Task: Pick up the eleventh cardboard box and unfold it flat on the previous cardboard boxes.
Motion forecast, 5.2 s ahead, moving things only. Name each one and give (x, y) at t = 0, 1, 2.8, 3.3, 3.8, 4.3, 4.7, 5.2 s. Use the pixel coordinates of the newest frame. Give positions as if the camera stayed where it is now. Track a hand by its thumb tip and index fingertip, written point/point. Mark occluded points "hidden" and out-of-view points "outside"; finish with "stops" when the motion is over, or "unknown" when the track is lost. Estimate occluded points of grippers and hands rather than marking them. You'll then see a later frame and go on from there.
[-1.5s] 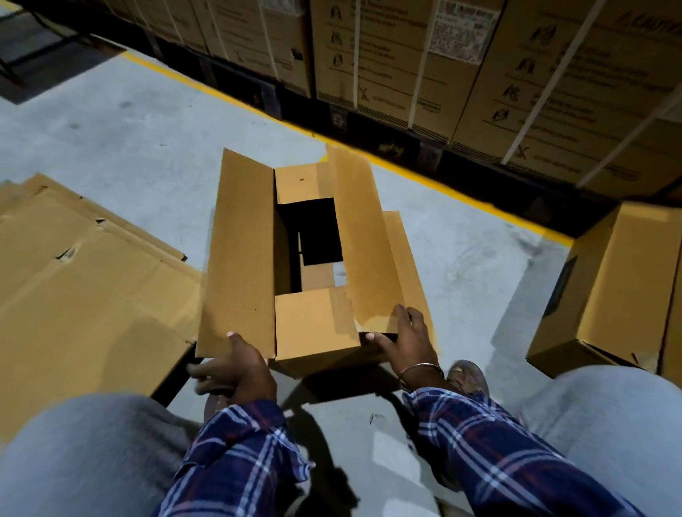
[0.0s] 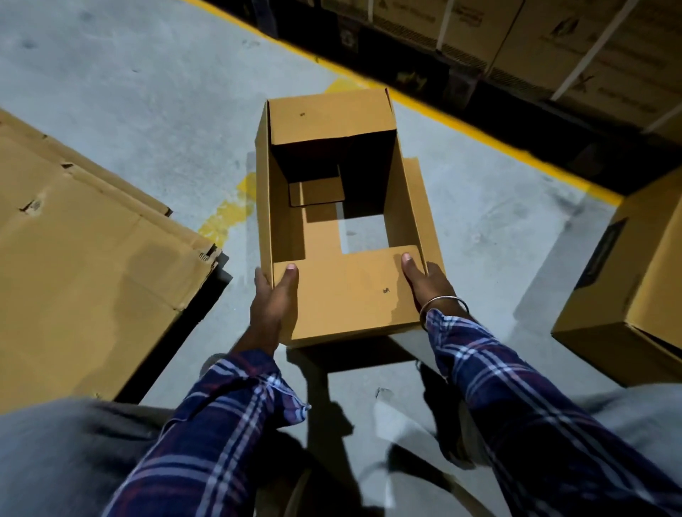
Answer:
brown Crompton ceiling fan box: (339, 229) (332, 232) (347, 293) (347, 288) (348, 262) (350, 271) (343, 258) (336, 269)
left hand: (290, 264)/(265, 270) (298, 264)/(294, 221) (328, 287)/(327, 235) (305, 239)/(305, 198) (309, 212)/(307, 180) (283, 226)/(292, 213) (292, 232)/(296, 204) (292, 230)/(289, 201)
right hand: (407, 249)/(420, 266) (356, 225)/(371, 234) (337, 344)/(340, 332) (338, 194)/(336, 191) (328, 121)/(332, 91) (339, 126)/(333, 125) (313, 153)/(328, 147) (273, 389)/(301, 383)

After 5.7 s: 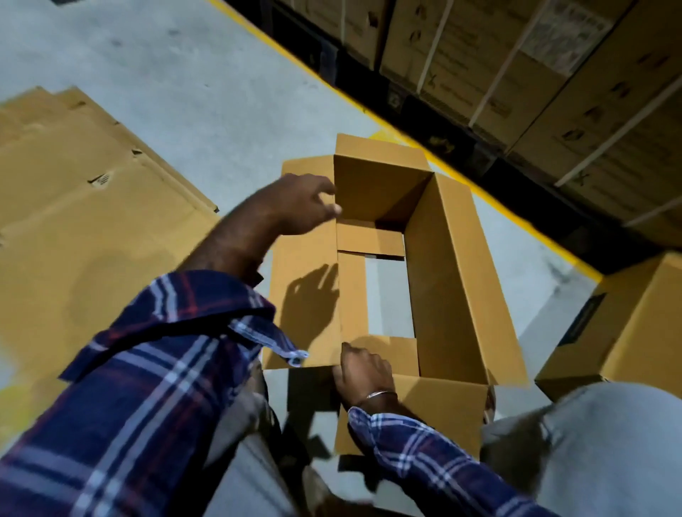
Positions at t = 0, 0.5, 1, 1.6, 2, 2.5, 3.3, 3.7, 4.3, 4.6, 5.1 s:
brown Crompton ceiling fan box: (389, 282) (418, 265) (392, 182) (377, 251) (375, 257) (384, 263) (387, 262) (408, 263) (390, 258) (387, 255) (398, 257)
left hand: (339, 208)/(334, 189) (319, 310)/(336, 334) (276, 200)/(288, 207) (427, 288)/(427, 240) (427, 333)/(416, 310) (343, 291)/(306, 283) (357, 286)/(328, 293) (397, 275)/(384, 245) (406, 283)/(399, 254) (399, 283)/(390, 252) (389, 272)/(377, 242)
right hand: (339, 361)/(346, 346) (398, 311)/(386, 304) (455, 227)/(438, 225) (441, 319)/(421, 337) (459, 315)/(434, 343) (402, 318)/(443, 299) (404, 320)/(446, 293) (527, 315)/(526, 282) (460, 305)/(457, 326) (461, 307)/(458, 327) (414, 283)/(418, 283)

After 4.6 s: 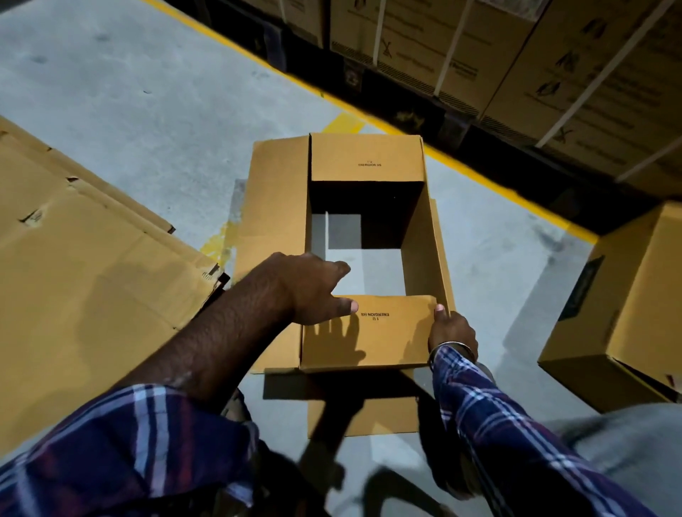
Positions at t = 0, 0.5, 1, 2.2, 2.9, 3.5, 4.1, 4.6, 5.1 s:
brown Crompton ceiling fan box: (357, 256) (362, 265) (349, 311) (360, 318) (367, 299) (367, 285) (369, 294) (350, 295) (365, 299)
left hand: (356, 302)/(347, 262) (341, 292)/(328, 254) (339, 286)/(322, 244) (345, 294)/(331, 254) (345, 257)/(331, 235) (334, 246)/(319, 232) (321, 259)/(309, 239) (317, 261)/(304, 229) (273, 243)/(260, 220)
right hand: (443, 304)/(444, 325) (385, 289)/(392, 286) (386, 436)/(390, 376) (379, 437)/(374, 398) (358, 217)/(372, 212) (356, 175)/(369, 158) (351, 174)/(363, 155) (317, 382)/(328, 356) (318, 385)/(329, 376)

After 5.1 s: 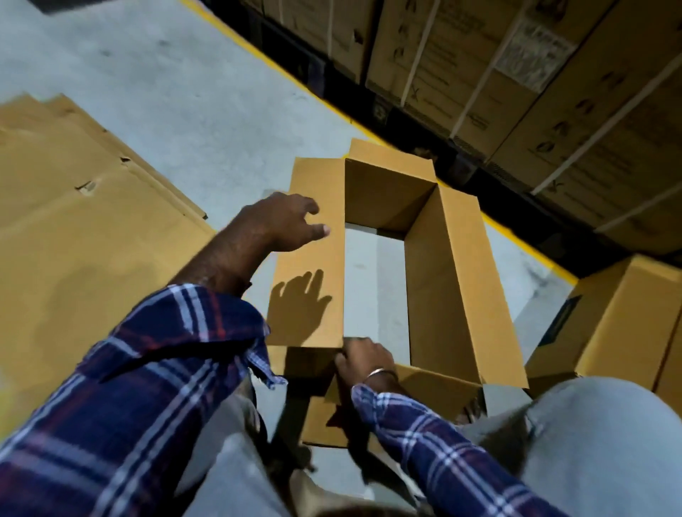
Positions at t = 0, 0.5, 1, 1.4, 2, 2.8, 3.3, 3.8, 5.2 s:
brown Crompton ceiling fan box: (389, 282) (414, 264) (472, 264) (446, 257) (444, 228) (456, 207) (472, 228) (511, 203) (234, 165)
left hand: (329, 226)/(316, 210) (364, 271)/(350, 293) (367, 258)/(360, 316) (325, 274)/(318, 299) (340, 252)/(333, 240) (341, 211)/(342, 209) (380, 228)/(383, 227) (393, 170)/(398, 173) (149, 229)/(148, 224)
right hand: (337, 353)/(345, 350) (450, 272)/(469, 283) (458, 259)/(465, 261) (450, 264)/(455, 266) (511, 262)/(501, 248) (560, 260)/(566, 245) (506, 255)/(460, 265) (512, 214)/(520, 207) (346, 205)/(360, 188)

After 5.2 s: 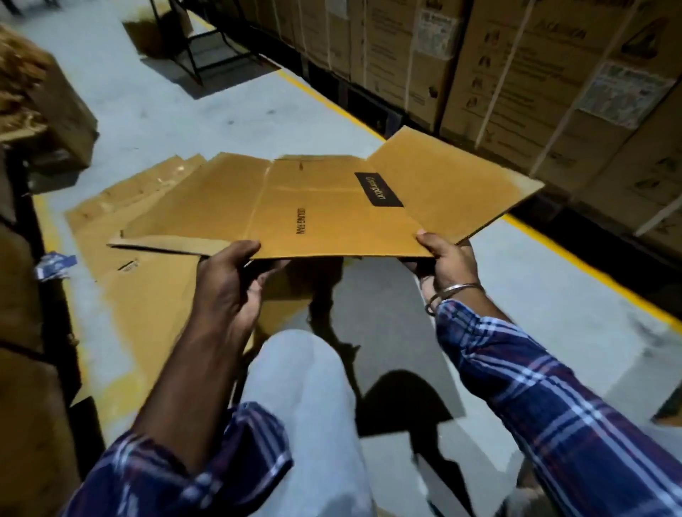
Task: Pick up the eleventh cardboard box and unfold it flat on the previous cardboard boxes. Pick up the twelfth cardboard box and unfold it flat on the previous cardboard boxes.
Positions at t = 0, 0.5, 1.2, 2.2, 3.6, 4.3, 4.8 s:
brown Crompton ceiling fan box: (325, 203) (173, 240) (204, 291) (367, 311) stops
brown cardboard box with torn flap corner: outside outside outside outside outside (665, 351) (611, 328)
left hand: (259, 249)/(260, 245) (152, 326)/(148, 323) (220, 375)/(224, 383) (357, 271)/(368, 267) (612, 383)/(612, 385) (546, 361)/(541, 355) (575, 395)/(546, 383)
right hand: (412, 237)/(426, 223) (264, 258)/(271, 258) (301, 316)/(300, 316) (470, 291)/(460, 284) outside outside (638, 409)/(659, 412)

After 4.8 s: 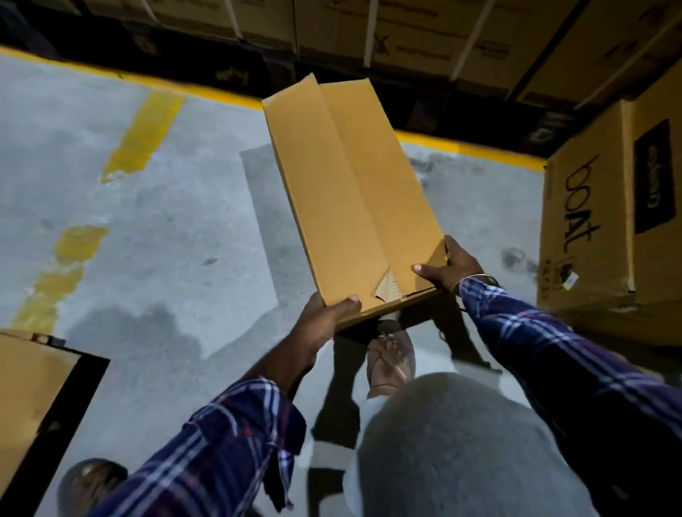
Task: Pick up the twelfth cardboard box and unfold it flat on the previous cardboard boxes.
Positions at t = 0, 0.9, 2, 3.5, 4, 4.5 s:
brown cardboard box with torn flap corner: (354, 203) (147, 272) (160, 245) (206, 241) (213, 247) (210, 247)
left hand: (357, 296)/(337, 293) (157, 380)/(139, 345) (178, 363)/(178, 317) (225, 382)/(201, 355) (230, 356)/(216, 308) (122, 339)/(113, 341)
right hand: (412, 268)/(432, 253) (215, 286)/(229, 234) (258, 318)/(256, 260) (266, 280)/(296, 285) (113, 416)/(164, 341) (144, 323)/(175, 265)

